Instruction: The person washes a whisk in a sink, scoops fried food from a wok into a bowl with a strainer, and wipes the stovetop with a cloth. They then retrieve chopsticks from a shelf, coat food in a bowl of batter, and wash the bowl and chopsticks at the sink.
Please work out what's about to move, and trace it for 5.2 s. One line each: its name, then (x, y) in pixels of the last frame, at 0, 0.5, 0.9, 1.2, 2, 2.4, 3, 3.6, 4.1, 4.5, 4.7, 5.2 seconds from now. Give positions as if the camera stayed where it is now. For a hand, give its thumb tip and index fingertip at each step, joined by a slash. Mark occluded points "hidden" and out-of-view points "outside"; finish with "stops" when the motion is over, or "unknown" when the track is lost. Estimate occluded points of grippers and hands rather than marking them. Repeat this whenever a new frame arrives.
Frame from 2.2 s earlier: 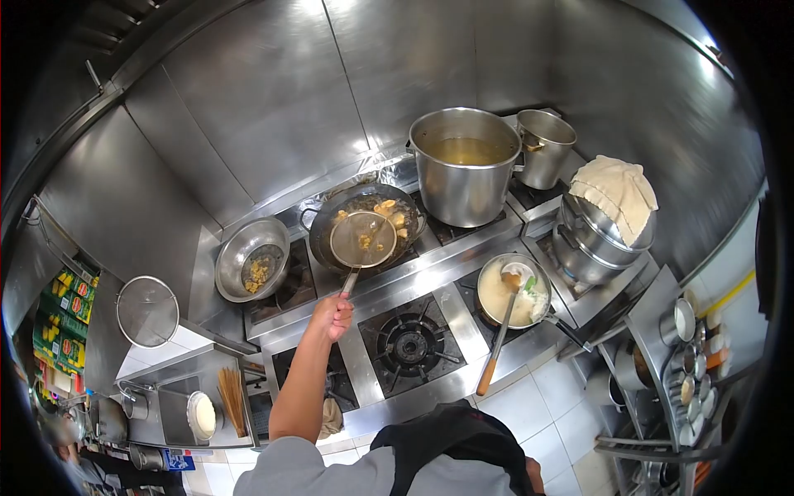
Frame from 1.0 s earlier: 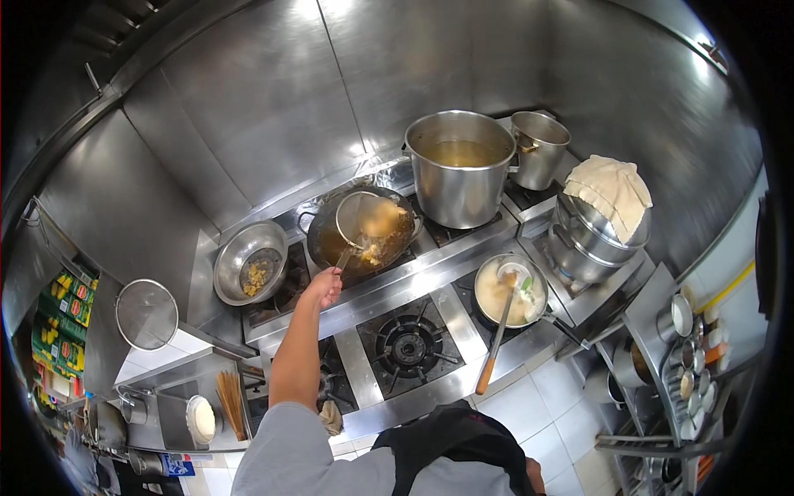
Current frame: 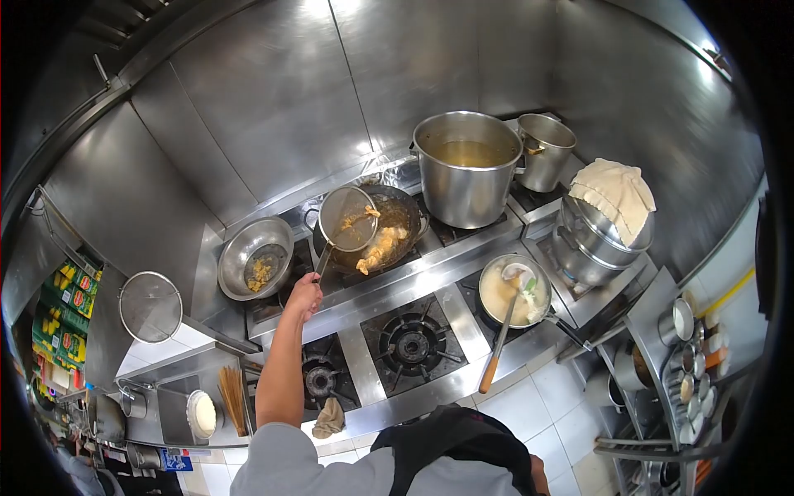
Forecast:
wire mesh strainer: (349, 219) (349, 210) (323, 203) (351, 212) (376, 218) (358, 215) (324, 214) (257, 264) (264, 258) stops
beige wiping cloth: (329, 419) (329, 419) (329, 419) (329, 419) (329, 419) (329, 419) (329, 419) (329, 419) (329, 419) (350, 402) (337, 415) (310, 303)
left hand: (320, 288)/(319, 274) (323, 279)/(324, 266) (310, 259)/(307, 247) (351, 255)/(350, 253) (368, 282)/(368, 271) (356, 296)/(352, 279) (305, 296)/(311, 285) (245, 330)/(242, 321) (236, 307)/(220, 297) (351, 407)/(350, 402) (329, 422)/(330, 414) (324, 309)/(318, 299)
right hand: (527, 453)/(523, 451) (522, 460)/(519, 457) (525, 460)/(521, 458) (527, 460)/(523, 458) (541, 463)/(536, 460) (533, 472)/(529, 469) outside (500, 474)/(498, 472) outside/(489, 495) outside outside (498, 494)/(498, 495)

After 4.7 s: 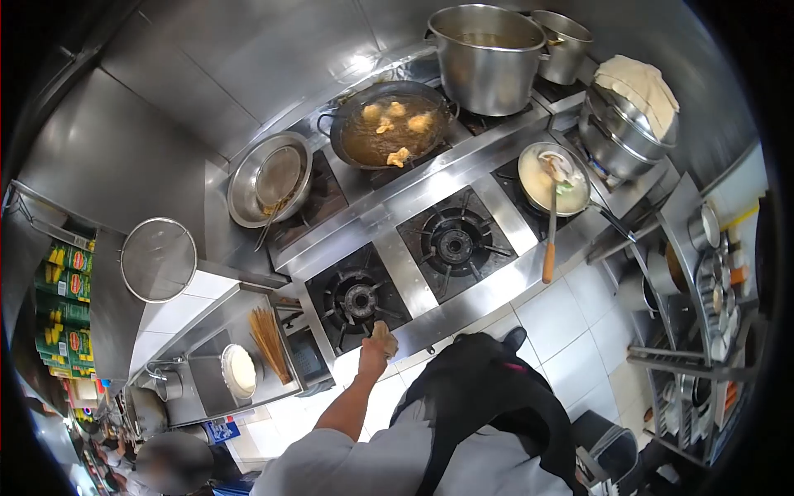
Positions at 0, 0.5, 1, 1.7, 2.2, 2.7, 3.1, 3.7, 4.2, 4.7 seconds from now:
beige wiping cloth: (383, 336) (336, 217) (441, 177) (356, 207) (469, 125) (478, 144) (485, 158) (407, 211) (495, 196) (536, 275)
left hand: (380, 344)/(380, 336) (356, 217)/(347, 207) (437, 180)/(444, 163) (384, 209)/(377, 195) (477, 129)/(476, 116) unknown
right hand: (548, 409)/(546, 411) (563, 401)/(563, 403) (562, 410)/(562, 413) (569, 392)/(566, 395) (574, 402)/(569, 404) unknown

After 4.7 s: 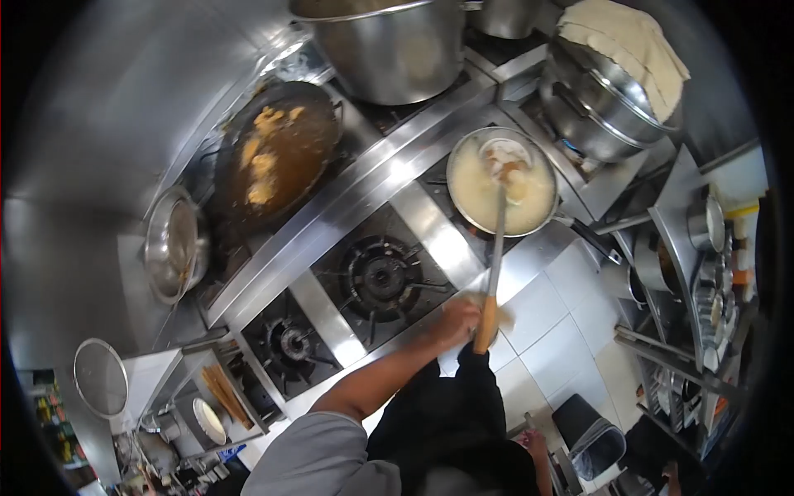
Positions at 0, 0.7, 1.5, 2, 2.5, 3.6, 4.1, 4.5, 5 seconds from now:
beige wiping cloth: (481, 312) (392, 363) (351, 371) stops
steel bowl of batter: (208, 420) (208, 420) (208, 420) (240, 450) (289, 486) outside hidden hidden hidden
left hand: (465, 309)/(471, 306) (392, 384)/(398, 370) (221, 445)/(229, 443) unknown
right hand: (527, 429)/(525, 430) (506, 443)/(504, 444) (450, 467)/(450, 464) unknown

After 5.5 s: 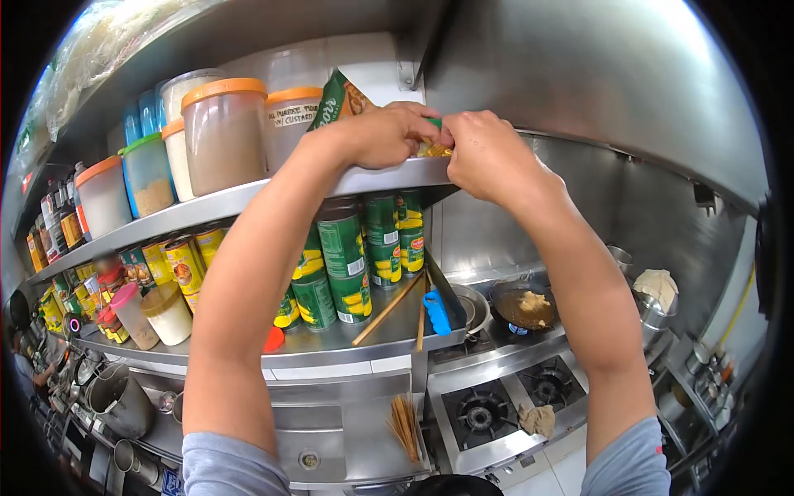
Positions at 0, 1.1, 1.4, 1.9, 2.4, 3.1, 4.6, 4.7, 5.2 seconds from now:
wooden chopsticks: hidden hidden hidden hidden hidden (388, 142) (422, 464) (388, 469) (278, 432)
clear container with green lid: (433, 139) (401, 132) (401, 136) (403, 129) (406, 126) (400, 135) hidden hidden hidden
left hand: (418, 143)/(440, 141) (389, 144)/(370, 144) (368, 134)/(347, 136) (392, 156)/(364, 136) (380, 151)/(362, 142) (354, 143)/(358, 144) (327, 468)/(329, 469) (289, 456)/(290, 452) (244, 419)/(245, 415)
right hand: (464, 153)/(464, 146) (458, 150)/(442, 144) (462, 147)/(451, 140) (451, 137)/(444, 126) (449, 138)/(446, 126) (422, 130)/(421, 105) (412, 471)/(407, 476) (388, 472)/(382, 478) (271, 426)/(272, 428)

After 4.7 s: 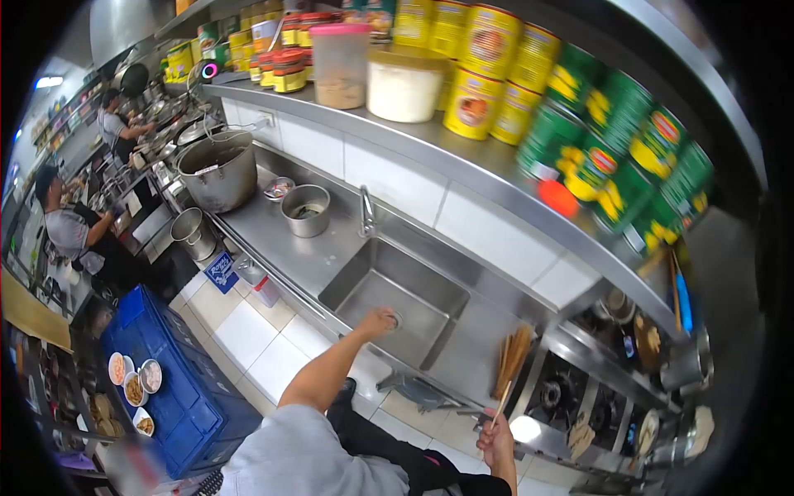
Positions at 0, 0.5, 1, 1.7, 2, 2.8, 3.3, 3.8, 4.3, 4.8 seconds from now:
wooden chopsticks: (501, 405) (398, 284) (385, 272) (383, 274) (389, 268) (402, 284) (382, 269) (373, 271) (418, 332) (439, 429)
left hand: (391, 317)/(393, 312) (364, 248)/(367, 245) (383, 255)/(390, 261) (365, 263)/(368, 268) (365, 260)/(365, 265) (350, 244)/(346, 255) (377, 261)/(381, 259) (366, 247)/(369, 247) (374, 231)/(382, 235) (425, 373)/(422, 376)
right hand: (500, 409)/(486, 409) (393, 273)/(392, 276) (381, 266)/(380, 268) (383, 268)/(380, 269) (384, 252)/(384, 255) (400, 276)/(397, 276) (379, 265)/(381, 265) (376, 255)/(374, 256) (417, 318)/(416, 321) (461, 380)/(458, 379)

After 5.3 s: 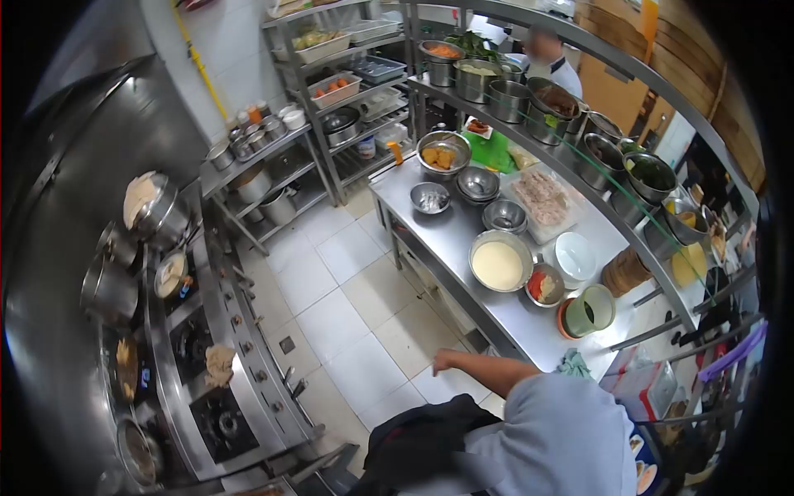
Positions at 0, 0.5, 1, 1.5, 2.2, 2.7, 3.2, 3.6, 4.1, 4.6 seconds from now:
wooden chopsticks: (361, 428) (386, 306) (443, 221) (461, 217) (535, 252) (546, 270) (540, 259) (544, 270) (544, 326) (546, 375)
small steel bowl: (429, 200) (429, 200) (430, 196) (439, 205) (511, 243) (526, 258) (519, 249) (520, 251) (536, 299) (532, 345)
floured raw shrimp: (431, 202) (431, 202) (431, 202) (443, 209) (515, 252) (529, 267) (521, 259) (531, 243) (531, 234) (506, 263)
left hand: (324, 481)/(327, 482) (376, 324)/(375, 328) (426, 190)/(431, 187) (442, 199)/(447, 192) (522, 244)/(527, 234) (541, 257)/(545, 250) (531, 249)/(535, 242) (538, 236)/(545, 232) (538, 232)/(548, 230) (517, 247)/(523, 248)
right hand: (430, 371)/(435, 363) (393, 297)/(390, 295) (434, 212)/(434, 219) (441, 221)/(444, 223) (511, 255)/(513, 257) (522, 274)/(524, 275) (516, 260)/(518, 262) (522, 265)/(524, 265) (533, 316)/(535, 316) (526, 364)/(528, 370)

